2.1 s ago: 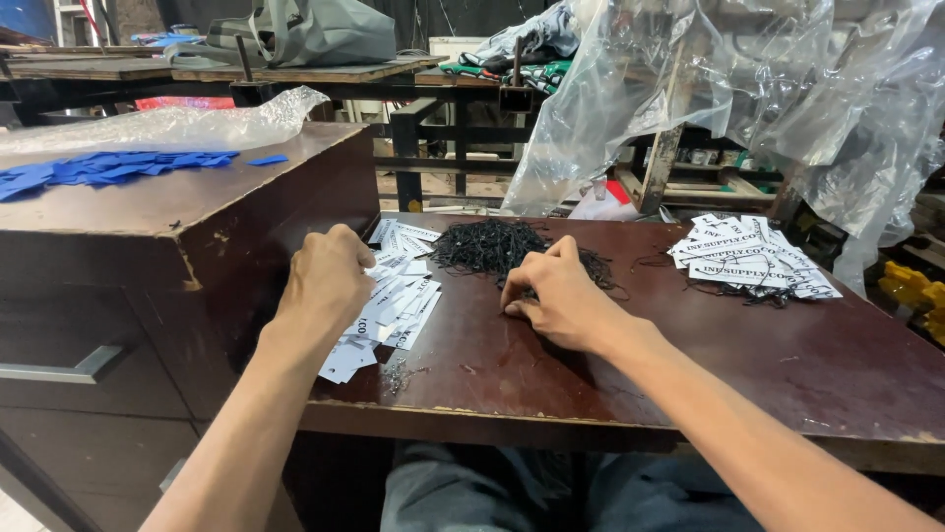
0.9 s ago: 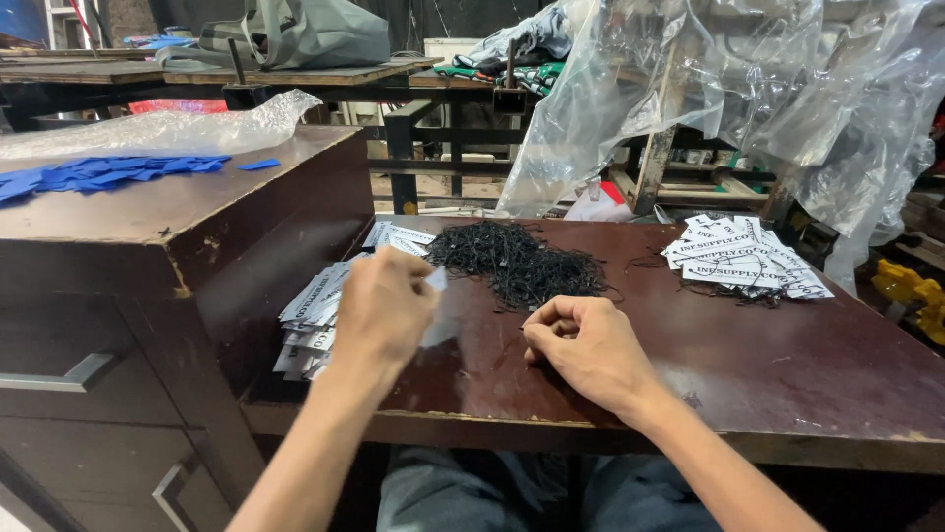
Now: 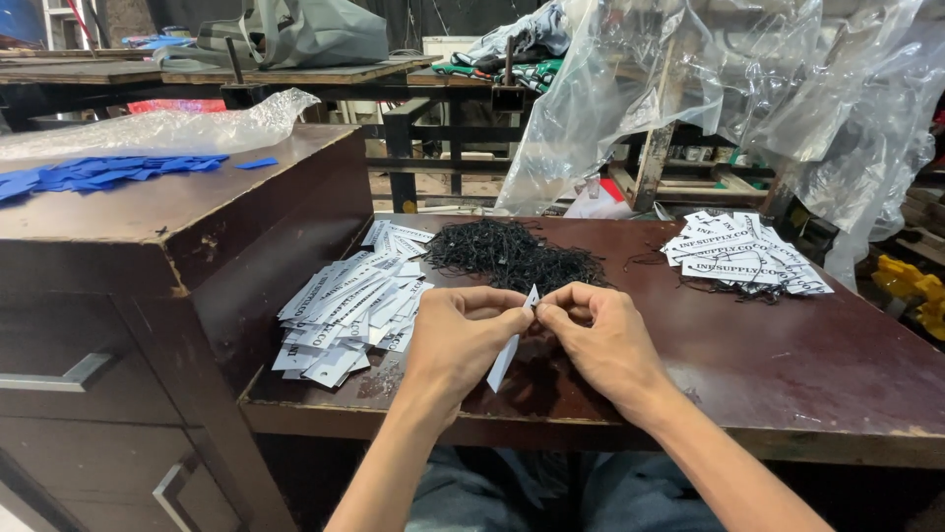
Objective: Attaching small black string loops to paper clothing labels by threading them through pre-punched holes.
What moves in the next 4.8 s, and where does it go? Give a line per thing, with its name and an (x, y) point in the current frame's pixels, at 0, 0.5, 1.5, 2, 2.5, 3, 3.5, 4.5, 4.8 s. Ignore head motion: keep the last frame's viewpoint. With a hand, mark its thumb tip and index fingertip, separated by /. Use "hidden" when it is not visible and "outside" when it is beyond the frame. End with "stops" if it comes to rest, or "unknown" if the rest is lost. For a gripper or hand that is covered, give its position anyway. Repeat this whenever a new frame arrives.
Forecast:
white printed paper label: (511, 343) (522, 342) (538, 353) (532, 356) (528, 340) (500, 312) (473, 301) (475, 328) (477, 318)
black string loop: (533, 306) (542, 302) (545, 311) (531, 311) (525, 309) (502, 303) (487, 299) (489, 317) (492, 314)
left hand: (531, 319)/(529, 305) (535, 312)/(542, 302) (541, 326)/(523, 303) (523, 320)/(522, 307) (513, 313)/(513, 292) (473, 289)/(468, 279) (438, 280)/(431, 269) (442, 301)/(442, 282) (443, 297)/(437, 289)

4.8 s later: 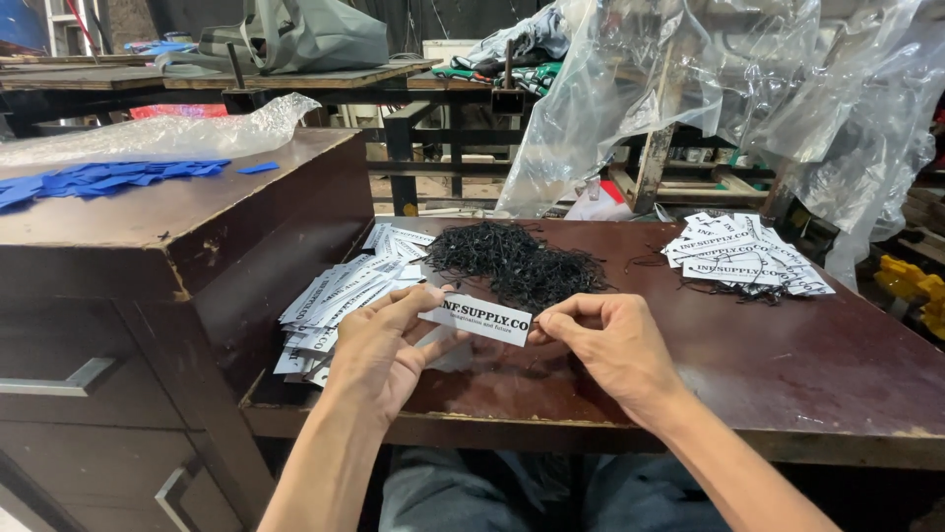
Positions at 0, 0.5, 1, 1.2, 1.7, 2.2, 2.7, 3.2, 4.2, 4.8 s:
white printed paper label: (477, 318) (477, 314) (473, 315) (492, 318) (496, 304) (695, 219) (704, 224) (717, 232) stops
black string loop: (492, 315) (514, 313) (513, 317) (522, 330) (497, 303) hidden hidden hidden hidden hidden
black string loop: hidden hidden hidden hidden hidden hidden hidden (571, 302) (519, 273) (565, 299)
left hand: (443, 297)/(438, 289) (444, 287)/(434, 282) (449, 281)/(436, 271) (475, 275)/(466, 266) (473, 265)/(463, 254) (466, 302)/(467, 294) (404, 268)/(399, 256) (344, 278)/(347, 273) (346, 283)/(350, 261) (358, 278)/(345, 239)
right hand: (537, 317)/(526, 321) (578, 322)/(570, 327) (608, 343)/(601, 340) (578, 322)/(564, 308) (524, 330)/(517, 330) (721, 233)/(729, 225) (669, 257)/(670, 259) (571, 300)/(565, 289) (503, 248)/(504, 248) (564, 275)/(560, 276)

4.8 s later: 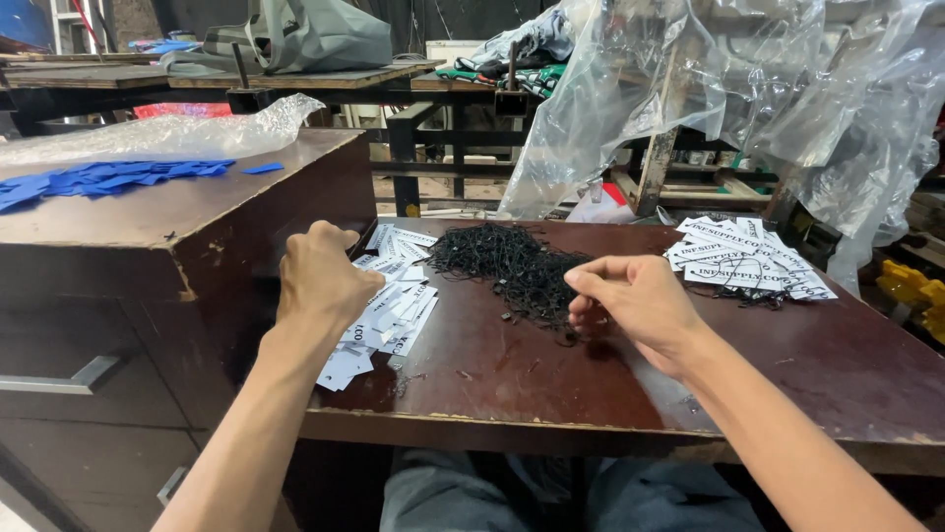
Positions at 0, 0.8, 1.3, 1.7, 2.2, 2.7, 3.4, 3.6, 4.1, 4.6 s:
white printed paper label: hidden (472, 321) (539, 345) (561, 372) (502, 356) (504, 348) (522, 353) (510, 354) (517, 366) (514, 371)
black string loop: (570, 303) (576, 313) (573, 320) (573, 327) (592, 308) (529, 318) (526, 325) (556, 310) (538, 313) (532, 314)
left hand: (363, 280)/(350, 242) (489, 282)/(488, 270) (536, 310)/(530, 291) (576, 343)/(568, 312) (508, 310)/(503, 304) (501, 309)/(504, 313) (517, 318)/(510, 308) (518, 328)/(503, 290) (527, 330)/(523, 305) (529, 330)/(526, 309)
right hand: (569, 279)/(565, 280) (587, 282)/(578, 283) (586, 299)/(575, 299) (561, 305)/(550, 306) (598, 307)/(588, 286) (531, 318)/(530, 305) (525, 313)/(524, 316) (558, 300)/(560, 289) (538, 312)/(532, 303) (533, 322)/(516, 316)

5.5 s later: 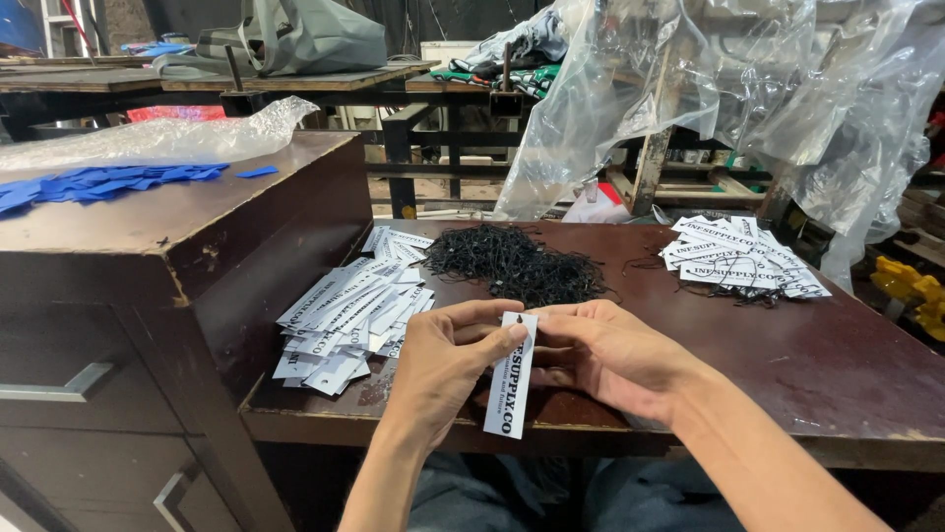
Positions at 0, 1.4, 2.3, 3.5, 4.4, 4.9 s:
white printed paper label: (511, 375) (533, 341) (512, 318) (512, 313) (735, 232) (726, 235)
black string loop: (527, 319) (516, 310) (550, 294) (500, 312) (725, 244) hidden
left hand: (531, 331)/(529, 311) (503, 313)/(497, 309) (480, 307)/(470, 289) (479, 300)/(473, 282) (486, 309)/(492, 305) (408, 276)/(417, 274)
right hand: (526, 316)/(498, 335) (528, 311)/(529, 321) (632, 280)/(630, 287) (537, 344)/(544, 356) (767, 232)/(787, 231) (684, 276)/(681, 269)

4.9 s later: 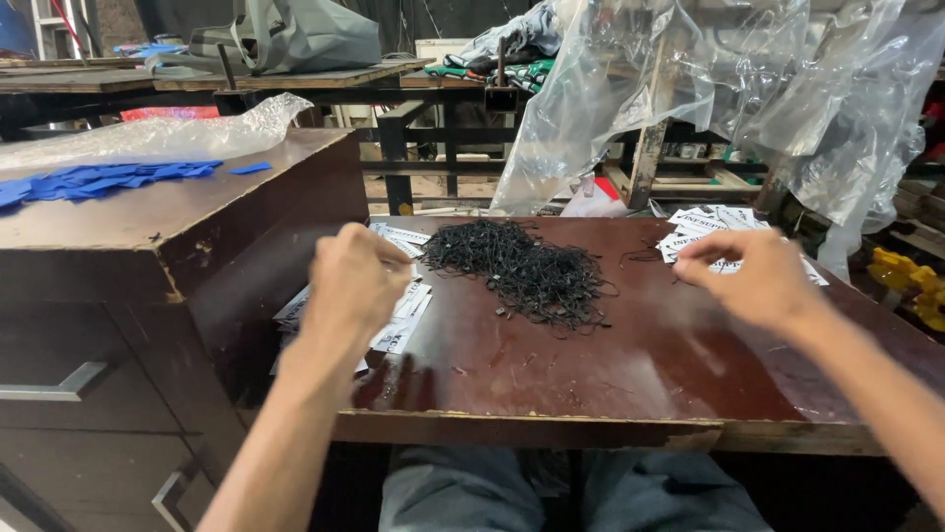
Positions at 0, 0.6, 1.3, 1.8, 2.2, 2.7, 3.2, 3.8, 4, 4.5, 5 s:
white printed paper label: hidden hidden hidden hidden (404, 291) (451, 318) (518, 335) (541, 353) (542, 354) (545, 356) (543, 363)
black string loop: hidden hidden hidden (499, 298) (552, 284) (634, 282) (575, 316) (561, 301) (558, 301) (559, 299) (534, 309)
left hand: (403, 272)/(412, 269) (324, 286)/(353, 272) (328, 279)/(346, 270) (335, 261)/(363, 254) (431, 281)/(409, 267) (477, 300)/(460, 279) (521, 305)/(516, 291) (545, 321)/(539, 295) (545, 321)/(539, 297) (542, 322)/(539, 300) (542, 318)/(534, 305)
right hand: (678, 268)/(676, 261) (645, 312)/(645, 316) (593, 326)/(585, 324) (510, 313)/(506, 317) (552, 266)/(547, 282) (642, 257)/(641, 281) (575, 301)/(575, 312) (551, 312)/(551, 286) (547, 308)/(551, 287) (549, 309)/(553, 285) (523, 309)/(539, 295)

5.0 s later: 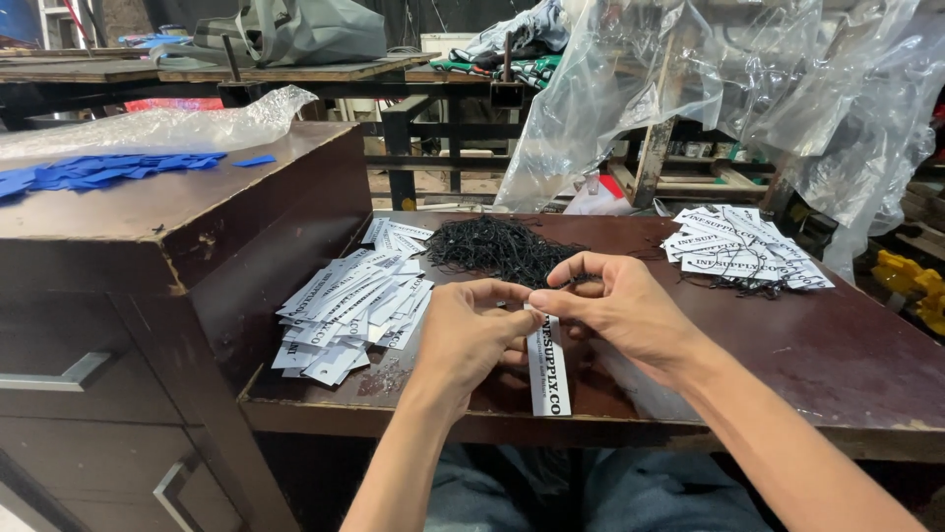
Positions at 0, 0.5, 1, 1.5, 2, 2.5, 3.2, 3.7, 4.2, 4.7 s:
white printed paper label: (548, 359) (547, 359) (536, 342) (503, 310) (492, 306) (494, 304) (493, 312) (545, 261) (741, 213) (744, 225)
black string loop: (539, 304) (538, 307) (529, 303) (519, 298) (530, 298) (539, 295) (501, 310) (542, 269) (737, 220) hidden
left hand: (547, 314)/(539, 300) (537, 316)/(528, 306) (514, 301)/(506, 297) (470, 291)/(460, 282) (454, 291)/(447, 275) (455, 295)/(448, 281) (458, 291)/(454, 278) (457, 286)/(453, 273) (460, 293)/(468, 287) (461, 295)/(469, 289)
right hand: (528, 304)/(545, 290) (537, 312)/(542, 296) (542, 311)/(540, 296) (570, 309)/(571, 297) (600, 306)/(600, 295) (623, 294)/(622, 282) (561, 311)/(555, 302) (568, 290)/(564, 284) (747, 228)/(760, 225) (733, 232)/(745, 231)

